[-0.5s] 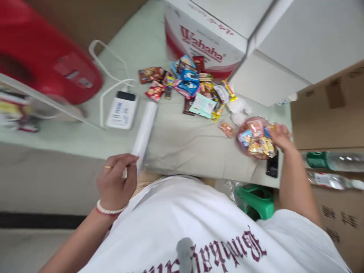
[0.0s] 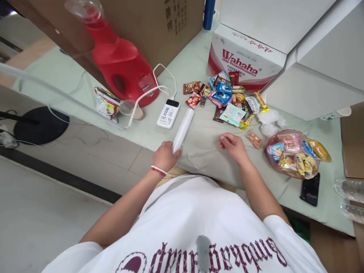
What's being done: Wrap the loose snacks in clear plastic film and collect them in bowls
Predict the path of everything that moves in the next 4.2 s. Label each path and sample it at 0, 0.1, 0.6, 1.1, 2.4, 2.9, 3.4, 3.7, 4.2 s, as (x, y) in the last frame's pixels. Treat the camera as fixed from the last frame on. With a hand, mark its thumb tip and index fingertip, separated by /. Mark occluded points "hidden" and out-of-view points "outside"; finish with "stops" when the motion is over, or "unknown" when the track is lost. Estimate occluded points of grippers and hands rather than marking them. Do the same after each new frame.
roll of clear plastic film: (183, 130) (184, 132) (205, 133) (207, 134) (201, 134) (195, 147) (187, 145) (185, 145) (190, 143)
smooth sheet of clear film: hidden hidden hidden hidden (212, 145) (220, 150) (219, 151) (218, 150) (216, 150)
left hand: (180, 149)/(175, 148) (182, 148)/(177, 148) (200, 152)/(194, 148) (203, 151)/(197, 149) (207, 129)/(207, 132) (206, 140)/(198, 137) (197, 144)/(189, 137) (189, 142)/(187, 135) (194, 145)/(197, 138)
right hand: (220, 136)/(219, 140) (207, 132)/(206, 137) (213, 129)/(208, 136) (220, 122)/(216, 132) (214, 119)/(217, 131) (246, 128)/(242, 137) (246, 144)/(244, 152) (244, 148)/(243, 154) (252, 124)/(254, 127)

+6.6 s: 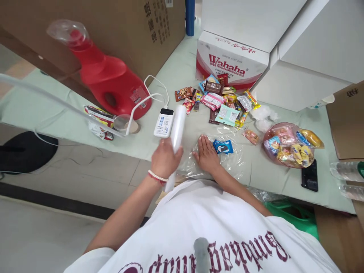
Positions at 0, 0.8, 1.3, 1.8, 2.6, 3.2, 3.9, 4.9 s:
roll of clear plastic film: (175, 147) (146, 141) (146, 145) stops
smooth sheet of clear film: (214, 156) (217, 156) (211, 154) (211, 154) (215, 145) (210, 140) (212, 143) (217, 142)
blue snack packet: (223, 147) (223, 147) (220, 145) (215, 149) (217, 149) (217, 146) (214, 143) (215, 143)
left hand: (175, 145)/(168, 142) (154, 144)/(140, 137) (202, 151)/(205, 142) (193, 154)/(195, 142) (193, 141)/(193, 144) (214, 155)/(223, 149) (207, 153)/(215, 151) (210, 139)/(213, 140)
right hand: (193, 152)/(198, 138) (201, 147)/(197, 138) (220, 150)/(217, 138) (217, 156)/(215, 141) (234, 144)/(233, 147) (217, 128)/(213, 122) (221, 151)/(210, 148) (217, 156)/(206, 152)

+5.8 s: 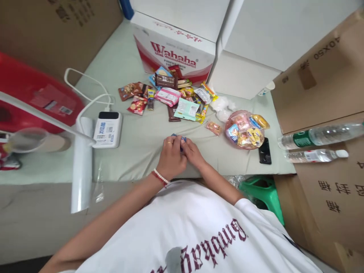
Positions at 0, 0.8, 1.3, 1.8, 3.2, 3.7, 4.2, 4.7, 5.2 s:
smooth sheet of clear film: (180, 142) (235, 129) (246, 131) hidden (245, 135) stops
blue snack packet: (180, 142) (235, 129) (246, 130) (243, 135) stops
crumpled piece of clear film: (222, 104) (222, 104) (222, 104) (222, 104) (184, 144) (183, 156) (172, 153) (177, 143) (182, 140)
left hand: (185, 153)/(184, 138) (163, 161)/(163, 154) (157, 161)/(159, 159) (155, 162)/(159, 161) (155, 141)/(155, 147) (159, 147)/(162, 148) (150, 147)/(149, 149) (156, 138)/(161, 147) (169, 140)/(173, 153)
right hand: (180, 140)/(176, 143) (231, 123)/(232, 121) (245, 136)/(242, 134) unknown

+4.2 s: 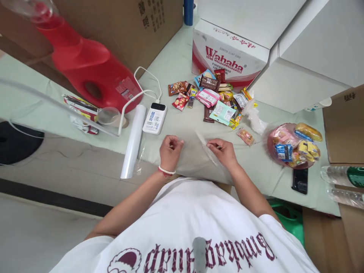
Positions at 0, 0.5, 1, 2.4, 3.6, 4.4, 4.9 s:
crumpled piece of clear film: (200, 150) (207, 143) (213, 141) (204, 145) (215, 148) (219, 153) (212, 157)
left hand: (186, 141)/(184, 142) (194, 134)/(195, 143) (204, 139)/(204, 152) (179, 129)/(176, 131) (196, 142)/(193, 142) (199, 150)/(202, 139) (195, 151)/(194, 153)
right hand: (207, 145)/(206, 147) (219, 143)/(218, 144) (224, 140)/(223, 145) (226, 149)/(229, 150) (231, 156)/(233, 157) (235, 165)/(237, 168) (232, 128)/(232, 122)

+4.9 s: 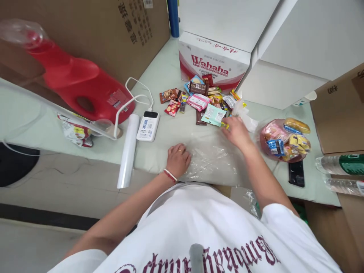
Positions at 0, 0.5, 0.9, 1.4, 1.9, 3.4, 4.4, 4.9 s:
crumpled piece of clear film: (213, 161) (213, 161) (213, 161) (213, 161) (204, 161) (202, 162) (204, 149) (206, 152)
pink and white snack packet: (198, 102) (194, 101) (193, 105) (207, 157) (207, 157) (205, 156) (210, 154) (214, 155)
left hand: (190, 155)/(189, 156) (188, 158)/(191, 148) (188, 158)/(189, 146) (186, 159)/(186, 146) (185, 156)/(184, 159) (171, 182)/(183, 178) (168, 145)/(169, 139) (208, 156)/(214, 153)
right hand: (224, 128)/(223, 123) (194, 106)/(202, 96) (200, 111)/(200, 98) (211, 166)/(209, 149) (205, 164)/(203, 149) (208, 175)/(206, 152) (226, 153)/(228, 155) (212, 137)/(210, 132)

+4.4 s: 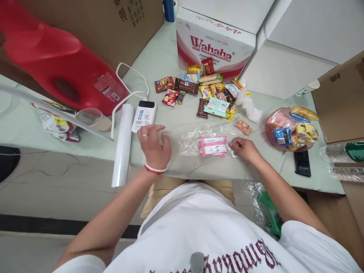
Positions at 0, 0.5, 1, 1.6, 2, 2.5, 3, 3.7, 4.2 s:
crumpled piece of clear film: (206, 143) (210, 144) (209, 147) (206, 152) (207, 154) (219, 150) (214, 153) (228, 144) (286, 123)
pink and white snack packet: (213, 146) (218, 147) (212, 149) (209, 152) (210, 153) (218, 150) (212, 153) (226, 144) (286, 123)
left hand: (168, 136)/(170, 129) (212, 147)/(218, 144) (208, 149)/(212, 146) (184, 154)/(188, 158) (186, 153)/(185, 153) (214, 148)/(216, 148) (211, 150)/(206, 145) (209, 146)/(205, 138) (184, 157)/(178, 151)
right hand: (230, 144)/(232, 147) (215, 128)/(213, 123) (217, 151)/(209, 147) (216, 157)/(207, 150) (214, 162)/(208, 153) (224, 159)/(219, 153) (220, 148)/(217, 150) (230, 151)/(230, 139) (300, 122)/(293, 125)

